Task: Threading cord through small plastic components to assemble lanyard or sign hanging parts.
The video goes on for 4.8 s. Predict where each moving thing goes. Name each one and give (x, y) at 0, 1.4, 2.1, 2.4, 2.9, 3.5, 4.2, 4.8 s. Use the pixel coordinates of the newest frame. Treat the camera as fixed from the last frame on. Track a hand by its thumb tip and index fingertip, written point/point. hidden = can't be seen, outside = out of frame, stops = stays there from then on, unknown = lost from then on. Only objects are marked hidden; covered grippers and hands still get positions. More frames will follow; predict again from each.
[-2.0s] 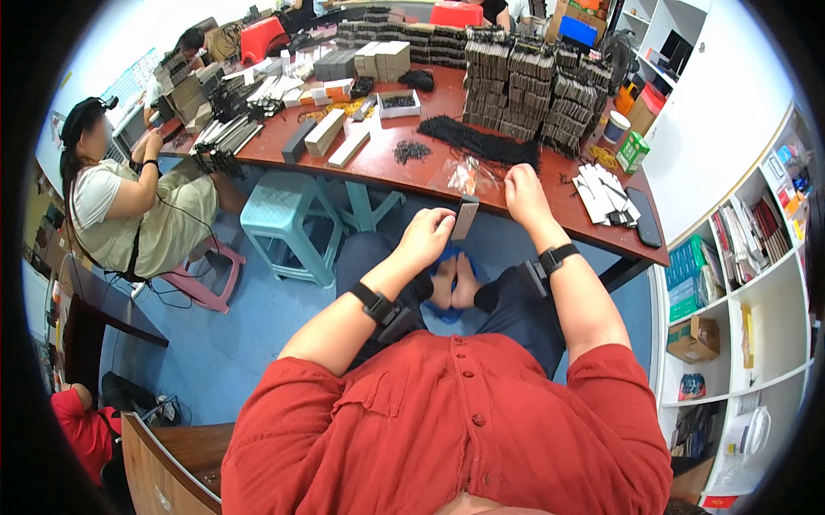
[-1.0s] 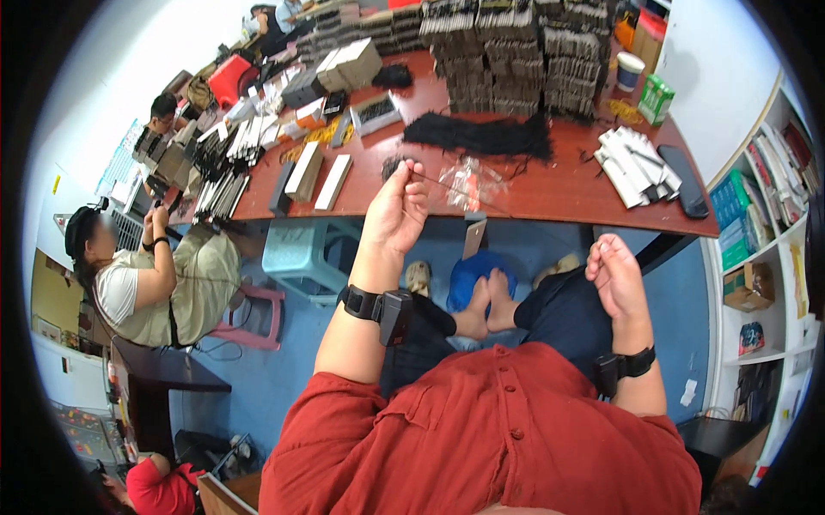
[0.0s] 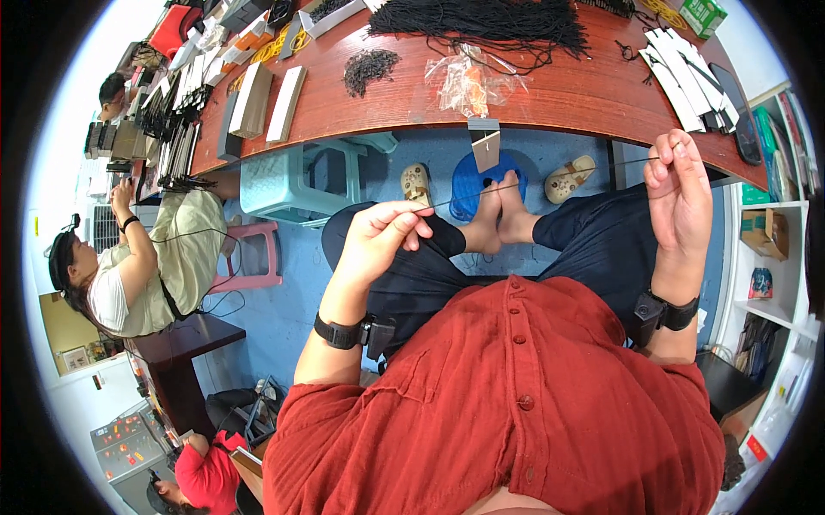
thin black cord: (541, 176) (490, 215) (496, 206) (508, 205) (525, 182) (519, 156) (516, 184) (498, 190)
small black plastic fastener: hidden hidden hidden hidden (377, 74) (505, 157) (513, 162) (498, 164)
left hand: (411, 215)/(427, 210) (482, 205)/(479, 200) (475, 191)/(473, 189) (365, 89)/(355, 88) (373, 77)/(368, 75) (500, 164)/(478, 168) (505, 174)/(500, 158) (497, 169)/(501, 160)
right hand: (681, 145)/(669, 136) (495, 208)/(489, 207) (501, 210)/(500, 209) (516, 208)/(518, 207) (531, 185)/(535, 187) (523, 167)/(533, 168) (518, 168)/(517, 166) (509, 167)/(498, 168)

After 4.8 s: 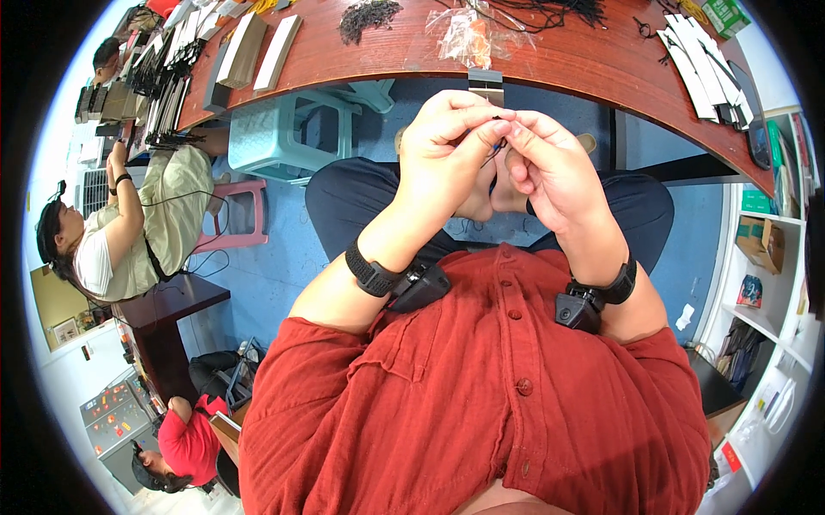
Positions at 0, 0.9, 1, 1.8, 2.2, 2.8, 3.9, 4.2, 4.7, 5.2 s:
thin black cord: (496, 147) (484, 171) (482, 172) (506, 172) (495, 176) (526, 161) (497, 158) stops
small black plastic fastener: (499, 120) (493, 163) (491, 166) (487, 172) hidden hidden (493, 157) stops
left hand: (498, 125)/(502, 115) (490, 179)/(491, 187) (489, 180)/(489, 188) (481, 178)/(477, 180) (485, 176)/(483, 178) (489, 164)/(478, 158) (481, 159)/(489, 149) (483, 160)/(486, 158) (470, 151)/(477, 155) (478, 154)/(477, 153)
right hand: (511, 123)/(499, 124) (500, 174)/(501, 162) (501, 182)/(498, 169) (496, 177)/(496, 172) (503, 180)/(505, 171) (499, 159)/(510, 159) (505, 158)/(503, 154) (503, 162)/(500, 155) stops

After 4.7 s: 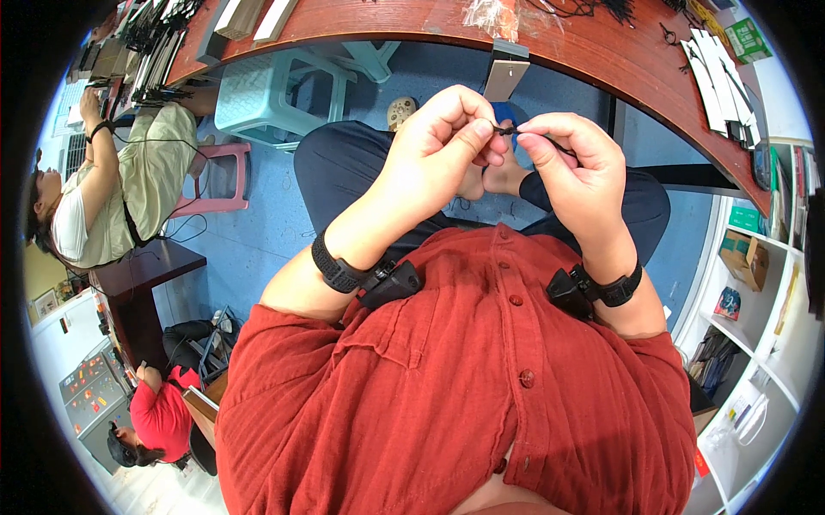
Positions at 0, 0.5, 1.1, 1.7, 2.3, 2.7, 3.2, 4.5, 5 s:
thin black cord: (516, 131) (517, 132) (514, 163) (509, 171) (509, 166) (508, 167) (509, 164) (500, 145) (494, 138)
left hand: (488, 122)/(495, 127) (495, 127)/(494, 125) (493, 128)/(496, 114) (494, 136)/(495, 129) (491, 135)/(495, 126) (493, 136)/(493, 129) (497, 148)/(501, 123) (486, 131)/(498, 129) (490, 138)/(499, 129)
right hand: (522, 143)/(522, 131) (516, 141)/(513, 132) (519, 134)/(516, 133) (510, 138)/(509, 139) (508, 146)/(508, 146) (506, 146)/(506, 146) (505, 145)/(504, 142) (500, 144)/(497, 145) (501, 135)/(498, 132)

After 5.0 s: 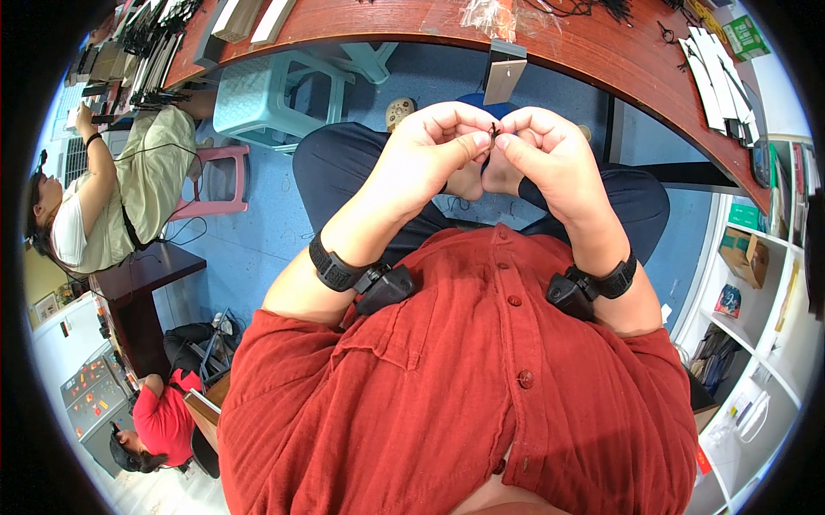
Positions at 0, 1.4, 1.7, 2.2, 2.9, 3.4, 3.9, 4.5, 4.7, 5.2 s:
beige paper tag: (503, 81) (503, 81) (503, 81) (505, 78) (508, 86) (504, 81) (506, 80) (506, 104) (512, 99) (446, 106)
black paper tag: hidden hidden hidden hidden hidden hidden (506, 66) (523, 119) (520, 123) (499, 149)
thin black cord: (492, 139) (505, 132) (498, 130) (511, 94) (509, 94) (506, 93) (509, 95) (510, 156) (531, 158) (493, 160)
small black plastic fastener: (492, 131) (522, 86) (507, 81) hidden hidden hidden hidden hidden hidden hidden
left hand: (488, 139)/(497, 129) (486, 150)/(487, 151) (482, 152)/(482, 149) (485, 88)/(483, 56) (486, 100)/(490, 61) (486, 93)/(487, 58) (497, 89)/(494, 69) (505, 130)/(509, 111) (493, 102)/(502, 92) (475, 116)/(483, 121)
right hand: (499, 136)/(497, 133) (527, 100)/(513, 97) (506, 99)/(498, 98) (517, 98)/(523, 78) (513, 103)/(519, 76) (515, 103)/(520, 77) (515, 108)/(511, 116) (521, 117)/(524, 142) (529, 123)/(536, 145) (505, 150)/(514, 169)

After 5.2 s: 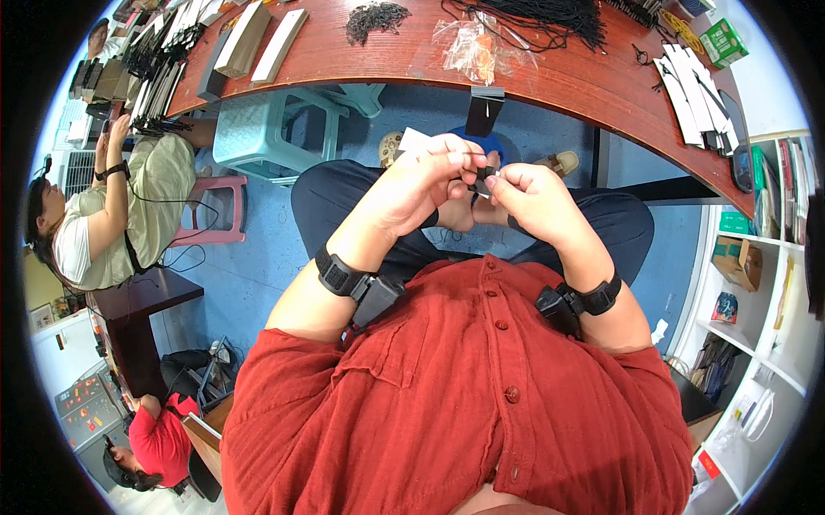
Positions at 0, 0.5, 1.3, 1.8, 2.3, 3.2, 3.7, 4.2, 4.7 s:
beige paper tag: (432, 147) (479, 181) (509, 214) (682, 100) (695, 87) hidden hidden hidden hidden
black paper tag: (482, 184) (495, 203) (516, 235) hidden hidden hidden hidden hidden hidden
thin black cord: (480, 193) (475, 216) (441, 145) (644, 61) hidden hidden hidden hidden hidden
beige paper tag: hidden hidden hidden (292, 33) (307, 30) (483, 126) (484, 121) stops
thin black cord: hidden hidden hidden hidden hidden hidden (533, 54) (527, 97) (481, 171)
left hand: (458, 155)/(466, 159) (473, 211)/(478, 198) (408, 110)/(414, 117) (300, 45)/(280, 46) (308, 41)/(284, 31) (472, 128)/(467, 123) (506, 88)/(529, 96) (358, 68)/(384, 61) (481, 189)/(491, 198)
right hand: (488, 184)/(499, 202) (472, 203)/(475, 186) (503, 215)/(490, 209) (692, 89)/(708, 68) (652, 104)/(660, 80) (550, 71)/(553, 72) (550, 72)/(555, 72) (655, 146)/(638, 159) (580, 145)/(528, 141)

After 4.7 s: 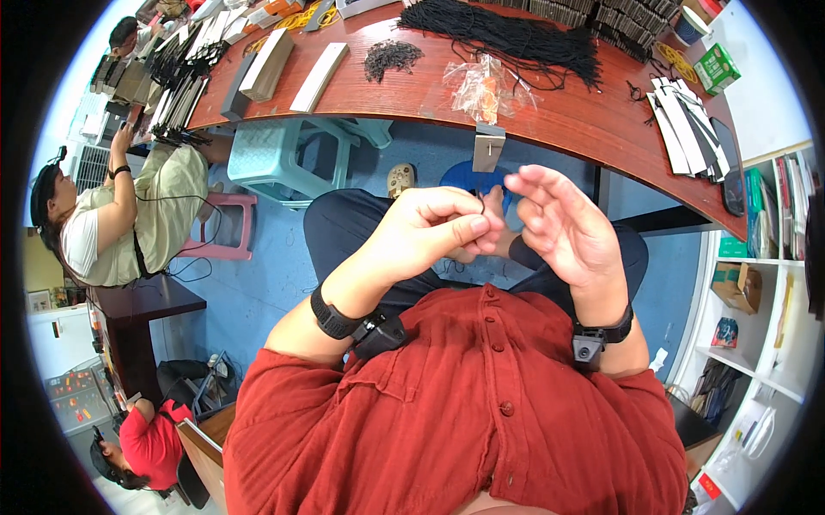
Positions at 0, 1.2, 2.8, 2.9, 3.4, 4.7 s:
thin black cord: (482, 205) (501, 223) (485, 223) (487, 223) (483, 218) (501, 180)
left hand: (482, 221)/(490, 229) (485, 237)/(491, 233) (469, 216)/(477, 205) (469, 215)/(475, 210) (473, 211)/(477, 203) (401, 70)/(399, 66)
right hand: (572, 180)/(525, 177) (511, 203)/(490, 227) (497, 237)/(500, 257) (495, 240)/(500, 260) (488, 214)/(484, 211) (501, 188)/(501, 189)

